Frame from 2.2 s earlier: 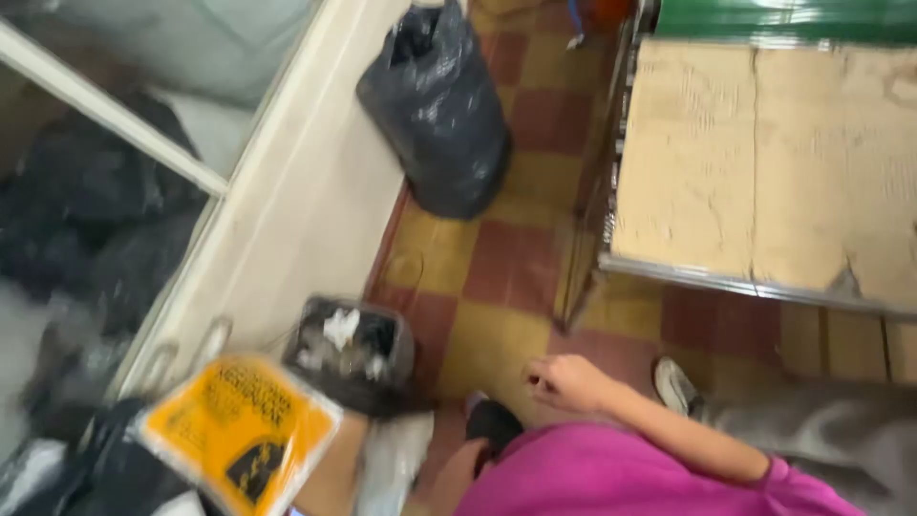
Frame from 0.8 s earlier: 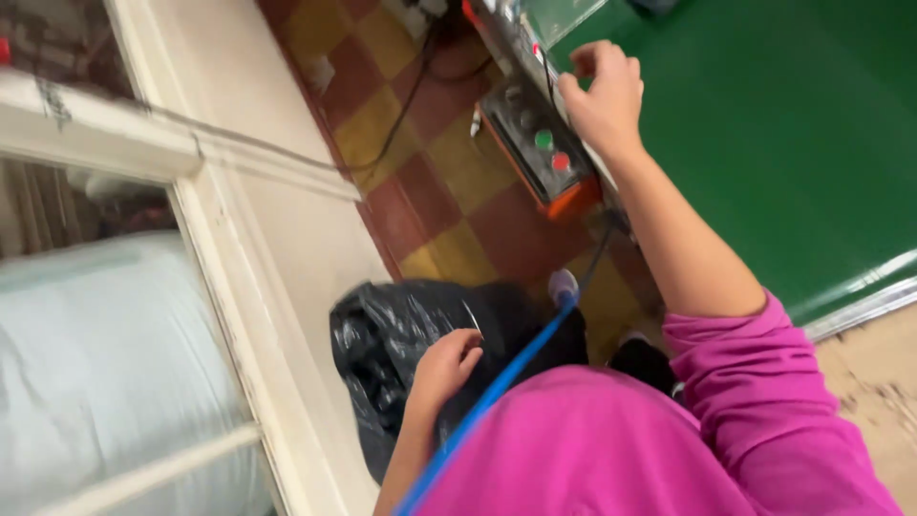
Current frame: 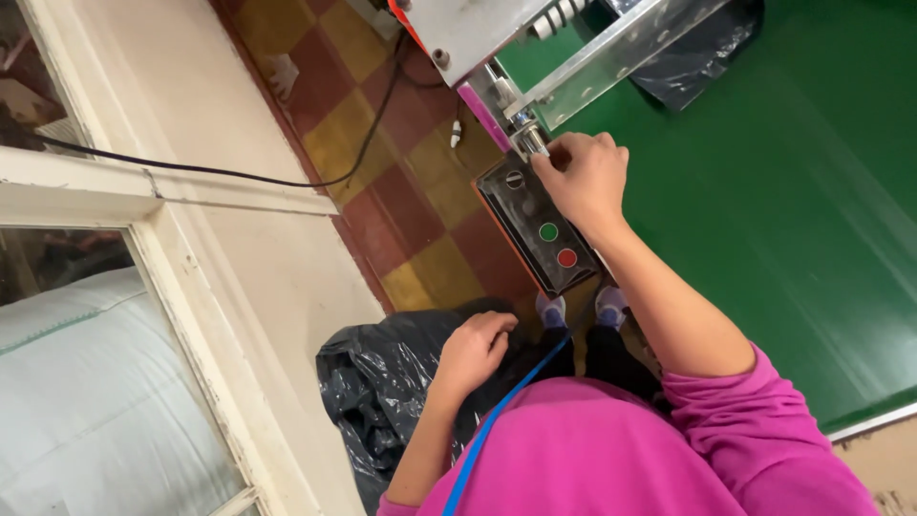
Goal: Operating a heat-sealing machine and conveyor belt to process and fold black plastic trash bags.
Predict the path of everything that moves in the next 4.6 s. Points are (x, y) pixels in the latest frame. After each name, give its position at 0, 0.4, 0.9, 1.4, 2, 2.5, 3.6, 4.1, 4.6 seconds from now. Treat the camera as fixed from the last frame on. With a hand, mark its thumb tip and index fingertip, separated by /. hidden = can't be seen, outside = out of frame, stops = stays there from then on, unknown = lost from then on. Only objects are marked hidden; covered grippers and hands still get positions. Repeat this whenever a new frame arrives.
left hand: (504, 335)/(512, 323) (515, 314)/(522, 303) (542, 195)/(556, 192) (533, 180)/(542, 180) (535, 171)/(543, 176) (506, 209)/(518, 209) (503, 263)/(498, 255) (559, 305)/(559, 279) (556, 306)/(548, 286)
right hand: (539, 158)/(551, 157) (539, 158)/(550, 152) (541, 157)/(542, 140) (535, 136)/(532, 139) (526, 137)/(528, 142) (621, 237)/(641, 243) (630, 217)/(640, 210) (615, 221)/(624, 215) (609, 221)/(616, 217)

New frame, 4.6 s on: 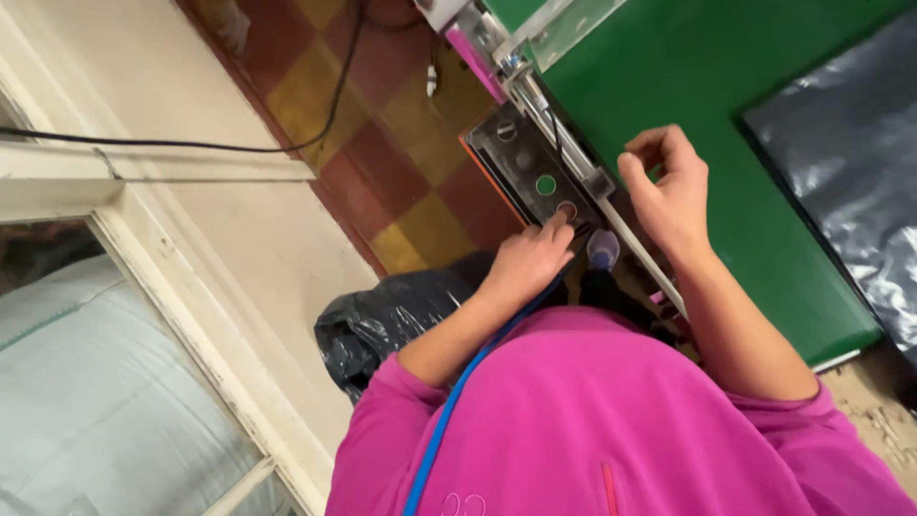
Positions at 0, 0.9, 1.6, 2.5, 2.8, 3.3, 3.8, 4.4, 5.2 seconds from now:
left hand: (567, 257)/(558, 237) (566, 258)/(555, 234) (572, 249)/(558, 235) (551, 243)/(539, 232) (546, 246)/(535, 237) (549, 247)/(538, 238) (557, 247)/(548, 235) stops
right hand: (626, 163)/(633, 157) (644, 180)/(656, 175) (643, 181)/(651, 177) (534, 77)/(538, 81) (527, 74)/(533, 83) (540, 77)/(537, 80) (541, 79)/(535, 89) (532, 81)/(535, 89) (528, 82)/(531, 93)

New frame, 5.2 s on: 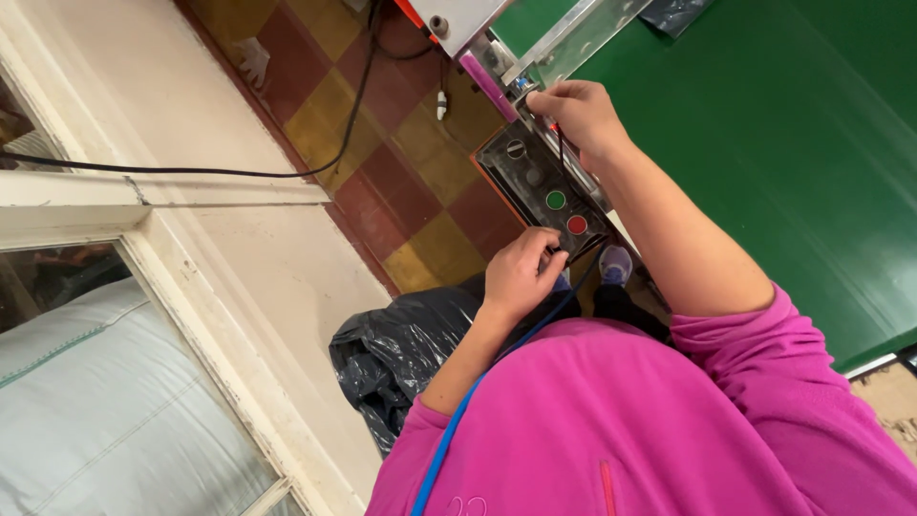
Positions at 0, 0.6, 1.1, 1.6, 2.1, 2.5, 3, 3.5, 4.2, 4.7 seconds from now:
left hand: (563, 254)/(556, 244) (566, 256)/(556, 246) (566, 256)/(556, 246) (566, 254)/(558, 244) (567, 252)/(558, 243) (568, 248)/(558, 238) (534, 153)/(543, 143) (537, 126)/(544, 124) stops
right hand: (533, 98)/(536, 108) (533, 98)/(541, 101) (540, 90)/(536, 95) (529, 104)/(546, 103) (534, 97)/(540, 103) (552, 98)/(554, 97) (555, 95)/(549, 90) (566, 91)/(545, 86) (560, 90)/(544, 95) (556, 93)/(543, 94)

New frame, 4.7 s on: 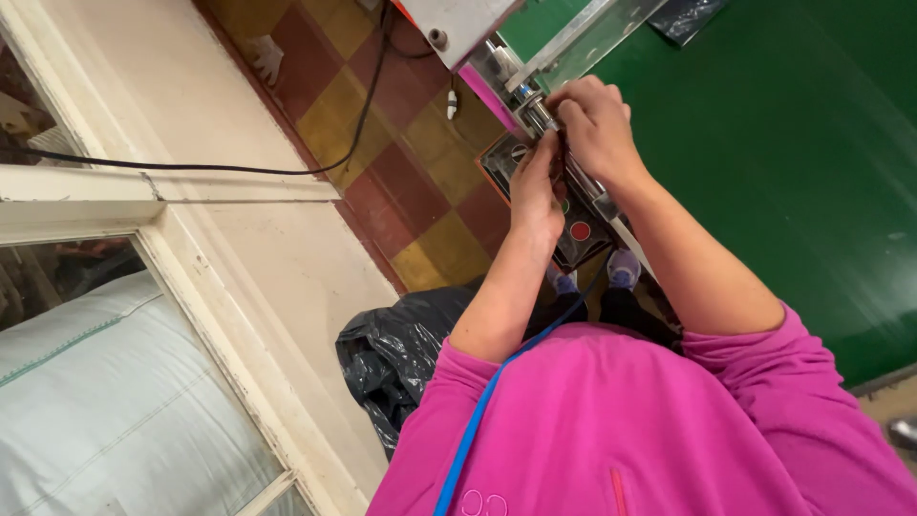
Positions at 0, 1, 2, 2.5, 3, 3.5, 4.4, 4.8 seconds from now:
left hand: (548, 134)/(555, 136) (552, 139)/(558, 139) (491, 203)/(496, 205) (497, 205)/(501, 207) (564, 181)/(561, 177) (557, 179)/(558, 176) (554, 183)/(556, 181) (549, 187)/(550, 184)
right hand: (564, 105)/(550, 106) (580, 102)/(561, 104) (623, 121)/(618, 124) (610, 123)/(603, 125) (556, 119)/(563, 121) (551, 110)/(549, 102) (536, 104)/(549, 102) (538, 106)/(548, 110)

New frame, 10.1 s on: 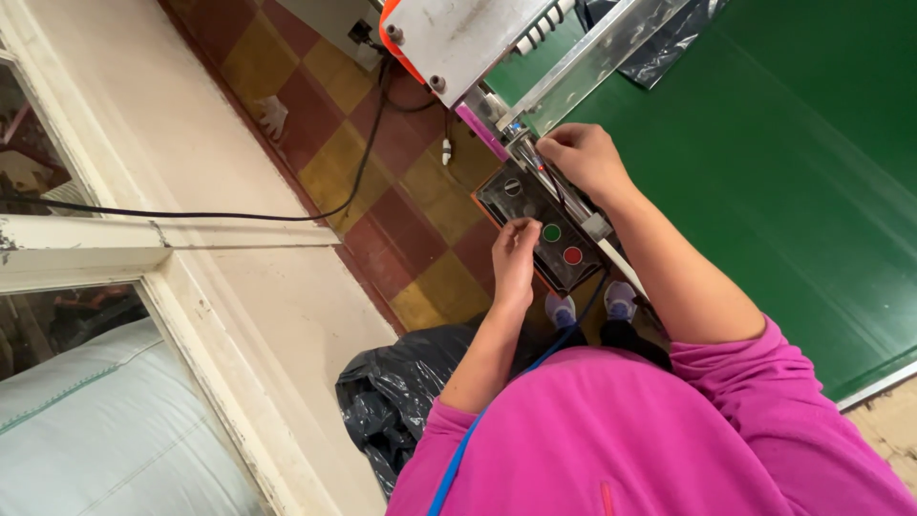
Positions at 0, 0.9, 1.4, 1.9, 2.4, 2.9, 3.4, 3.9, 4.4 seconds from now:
small sensor with red light and black cord: (543, 168) (541, 166) (541, 167) (542, 169) (544, 171) (547, 174) (550, 178) (552, 181) (579, 190)
left hand: (535, 224)/(536, 222) (532, 224)/(534, 222) (532, 225)/(534, 223) (531, 226)/(533, 224) (530, 226)/(532, 224) (530, 228)/(532, 225) (530, 227)/(532, 224) (570, 229)/(565, 215) (603, 251)/(601, 230)
right hand: (544, 144)/(547, 145) (536, 134)/(535, 143) (532, 146)/(535, 147) (529, 142)/(528, 150) (534, 149)/(537, 144) (535, 149)/(539, 143) (540, 150)/(539, 142) (541, 170)/(548, 155) (579, 195)/(574, 181)

